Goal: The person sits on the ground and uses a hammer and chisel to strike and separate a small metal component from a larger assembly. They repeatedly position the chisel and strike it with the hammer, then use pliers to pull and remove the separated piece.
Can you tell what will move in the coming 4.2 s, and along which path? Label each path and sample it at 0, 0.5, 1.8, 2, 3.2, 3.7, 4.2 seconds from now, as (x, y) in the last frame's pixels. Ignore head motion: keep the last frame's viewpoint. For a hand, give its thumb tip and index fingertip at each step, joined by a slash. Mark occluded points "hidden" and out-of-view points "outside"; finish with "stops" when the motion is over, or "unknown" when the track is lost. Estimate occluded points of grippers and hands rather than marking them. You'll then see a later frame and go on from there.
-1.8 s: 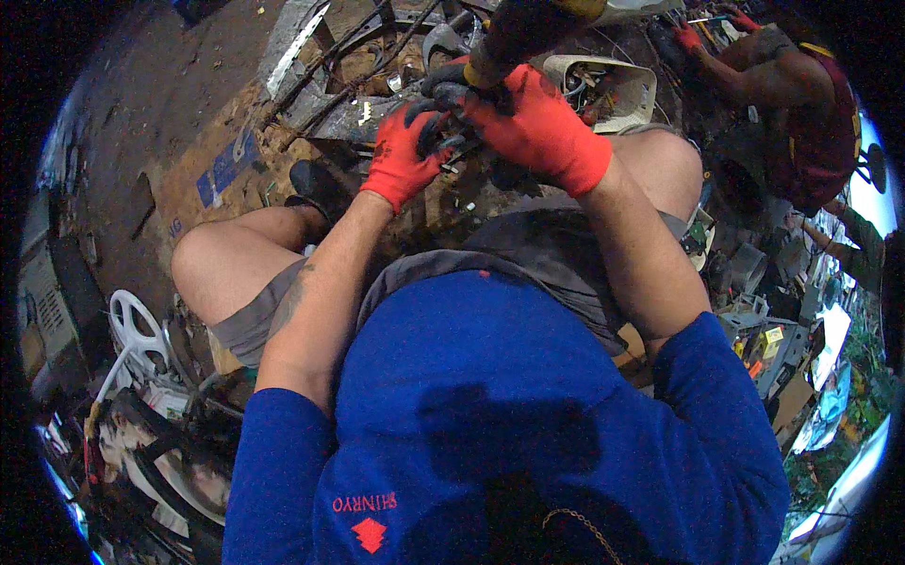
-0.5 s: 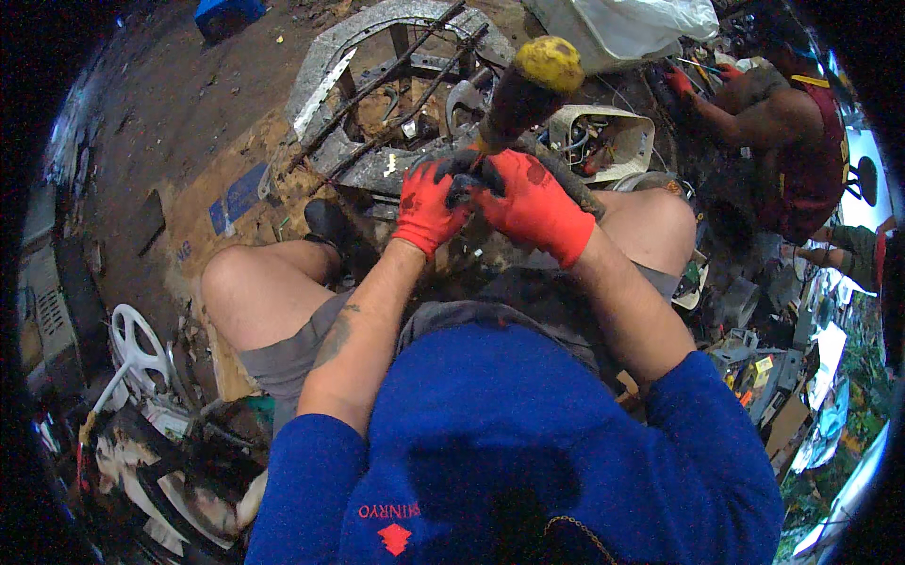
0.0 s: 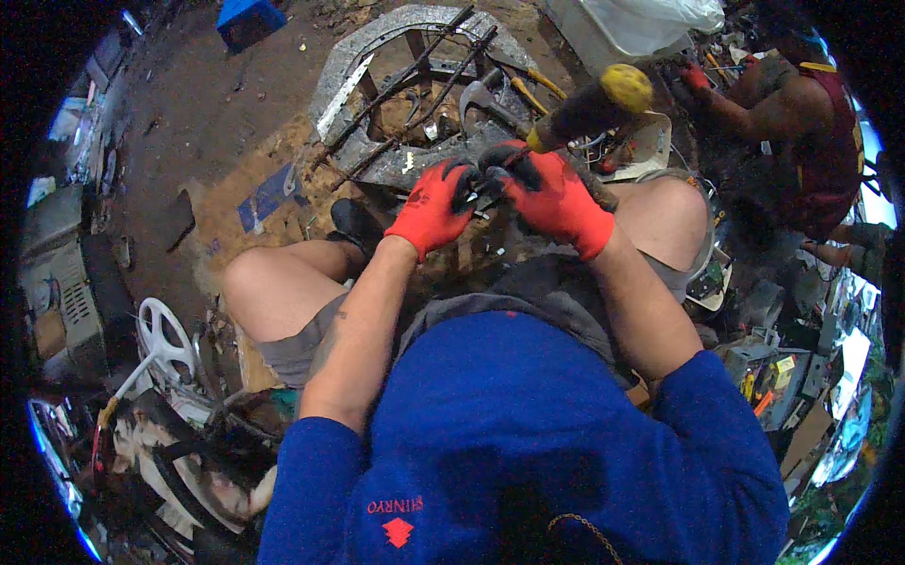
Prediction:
yellow and black screwdriver chisel: (549, 134) (547, 131) (512, 134) (522, 140) (559, 126) (556, 142) (552, 149)
small metal component with copper coil: (475, 198) (360, 176) (382, 173) (379, 176) hidden (353, 151) (357, 140)
left hand: (470, 211)/(467, 166) (372, 183)/(350, 140) (390, 182)/(365, 143) (388, 186)/(361, 146) (366, 161)/(357, 149) (342, 155)/(342, 145) (360, 160)/(337, 140)
right hand: (504, 180)/(494, 160) (488, 176)/(480, 158) (449, 170)/(439, 149) (453, 174)/(445, 149) (479, 164)/(476, 148) (483, 174)/(489, 151) (480, 178)/(483, 157)

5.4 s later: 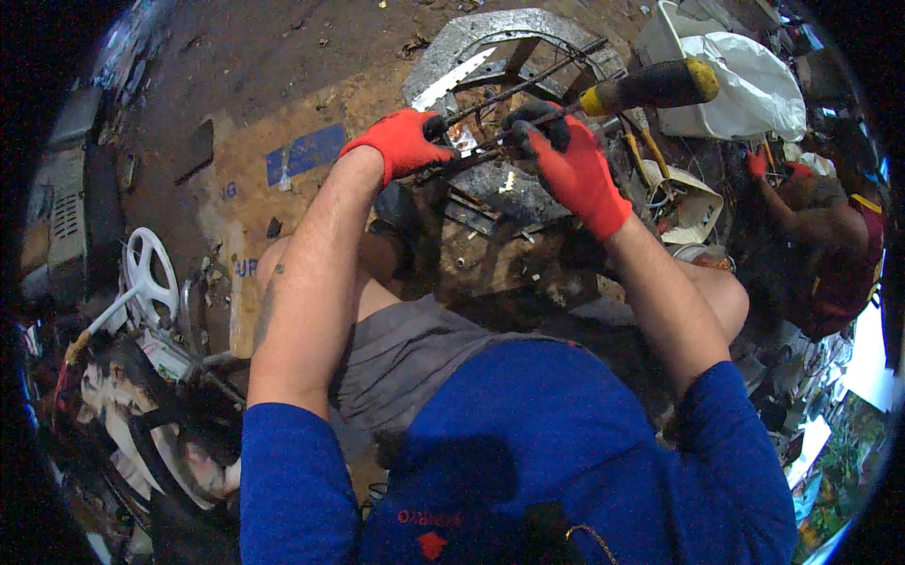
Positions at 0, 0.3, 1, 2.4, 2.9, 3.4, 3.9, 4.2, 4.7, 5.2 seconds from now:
yellow and black screwdriver chisel: (602, 99) (574, 71) (525, 45) (439, 41) (427, 28) (471, 62) (482, 67) (435, 59) (382, 23) (411, 38)
claw hammer: (649, 230) (649, 230) (649, 230) (649, 230) (635, 191) (658, 197) hidden (870, 232) (707, 199) (661, 202)
left hand: (449, 156)/(442, 132) (441, 148)/(436, 135) (442, 144)/(441, 125) (458, 134)/(454, 120) (453, 130)/(455, 117) (456, 140)/(453, 116) (471, 145)/(464, 119) (455, 141)/(451, 117) (446, 124)/(443, 109) (449, 130)/(447, 111)
right hand: (525, 132)/(524, 115) (502, 121)/(512, 102) (482, 111)/(487, 89) (563, 133)/(570, 98) (606, 208)/(621, 172) (615, 196)/(631, 154) unknown

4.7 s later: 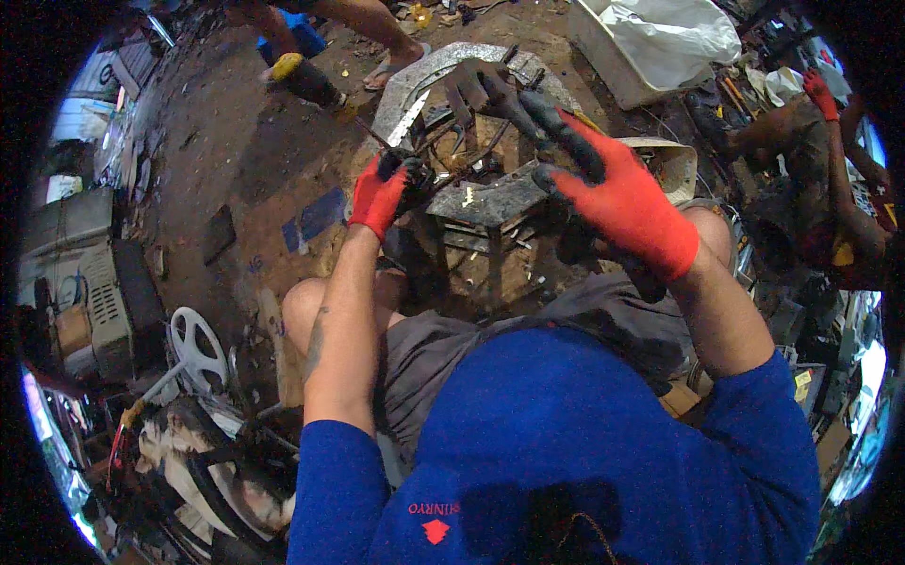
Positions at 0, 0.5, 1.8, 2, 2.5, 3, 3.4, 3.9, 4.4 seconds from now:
yellow and black screwdriver chisel: (334, 102) (359, 106) (356, 111) (352, 112) (373, 90) (376, 103) (361, 97) (366, 81) (330, 96)
claw hammer: (544, 137) (542, 160) (567, 187) stops
small metal component with copper coil: (417, 172) (423, 179) (425, 178) (430, 182) (433, 180) (436, 181) (423, 182) (414, 186) hidden
left hand: (406, 165)/(403, 154) (410, 169)/(405, 155) (413, 172)/(407, 156) (413, 171)/(408, 154) (421, 168)/(419, 159) (418, 174)/(417, 161) (413, 170)/(414, 160) (414, 164)/(413, 153) (393, 185)/(387, 172)
right hand: (553, 174)/(553, 112) (550, 191)/(551, 139) (537, 193)/(544, 149) (443, 209)/(452, 162) (431, 199)/(446, 170) (439, 204)/(449, 169) (539, 197)/(556, 162) (415, 196)/(426, 153) (459, 155)/(439, 151)

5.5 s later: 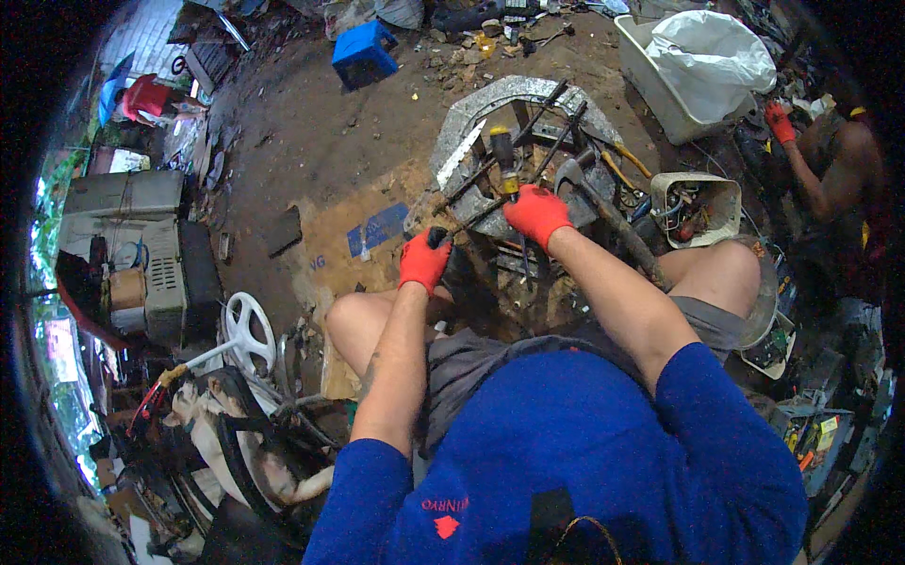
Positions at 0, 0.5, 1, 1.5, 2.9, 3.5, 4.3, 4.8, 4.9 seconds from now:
yellow and black screwdriver chisel: (508, 177) (487, 189) (500, 173) (499, 175) (489, 148) (488, 146) (491, 148) (561, 165) (584, 191)
left hand: (448, 241)/(441, 234) (460, 240)/(449, 231) (454, 243)/(440, 230) (457, 239)/(444, 230) (446, 211)/(439, 206) (455, 246)/(443, 231) (457, 227)/(452, 211) (483, 205)/(484, 188) (481, 204)/(482, 189)
right hand: (510, 205)/(524, 198) (499, 210)/(507, 202) (507, 198)/(519, 190) (510, 199)/(520, 191) (503, 166)/(508, 158) (503, 167)/(507, 157) (497, 165)/(504, 159) (552, 195)/(566, 182) (573, 217)/(587, 200)

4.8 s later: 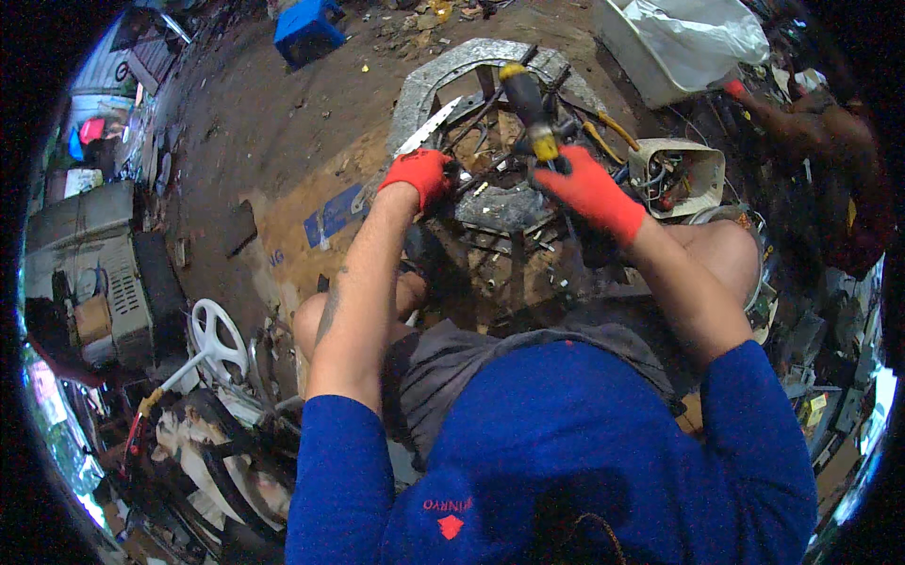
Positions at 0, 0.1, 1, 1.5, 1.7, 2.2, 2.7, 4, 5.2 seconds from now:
yellow and black screwdriver chisel: (542, 140) (569, 169) (571, 166) (581, 157) (579, 155) (536, 157) (537, 157) (585, 162) (524, 121)
left hand: (450, 185)/(450, 166) (448, 184)/(447, 166) (437, 172)/(430, 161) (425, 147)/(428, 145) (440, 132)/(449, 121) (764, 259)/(765, 243) (759, 270)/(760, 251) (508, 241)/(471, 215) (423, 227)/(412, 217)
right hand: (534, 175)/(546, 158) (559, 200)/(571, 178) (571, 202)/(574, 185) (576, 192)/(579, 174) (573, 187)/(577, 176) (551, 197)/(548, 185) (557, 187)/(552, 171) (573, 186)/(585, 168) (506, 149)/(526, 132)

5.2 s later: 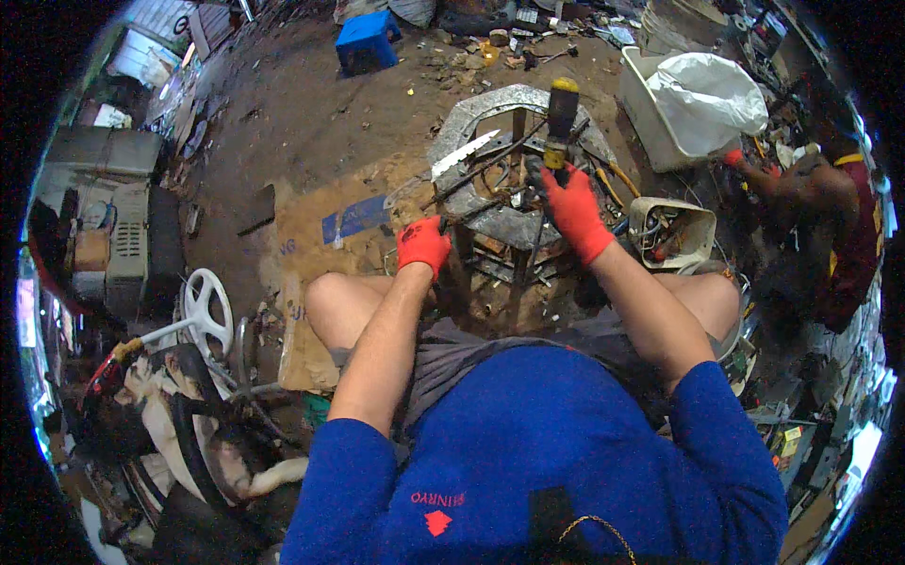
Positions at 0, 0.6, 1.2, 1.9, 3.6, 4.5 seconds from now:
yellow and black screwdriver chisel: (554, 154) (477, 198) (533, 189) (569, 217) (553, 211) (489, 112)
small metal component: hidden (462, 232) (485, 241) (445, 198) (472, 200) (474, 204)
left hand: (446, 233)/(438, 223) (469, 212)/(470, 200) (492, 261)/(484, 215) (445, 210)/(444, 183) (473, 216)/(475, 177) (465, 186)/(468, 170)
right hand: (537, 173)/(553, 165) (474, 226)/(486, 215) (502, 210)/(486, 196) (545, 225)/(528, 218) (544, 227)/(548, 227) (465, 132)/(480, 135)

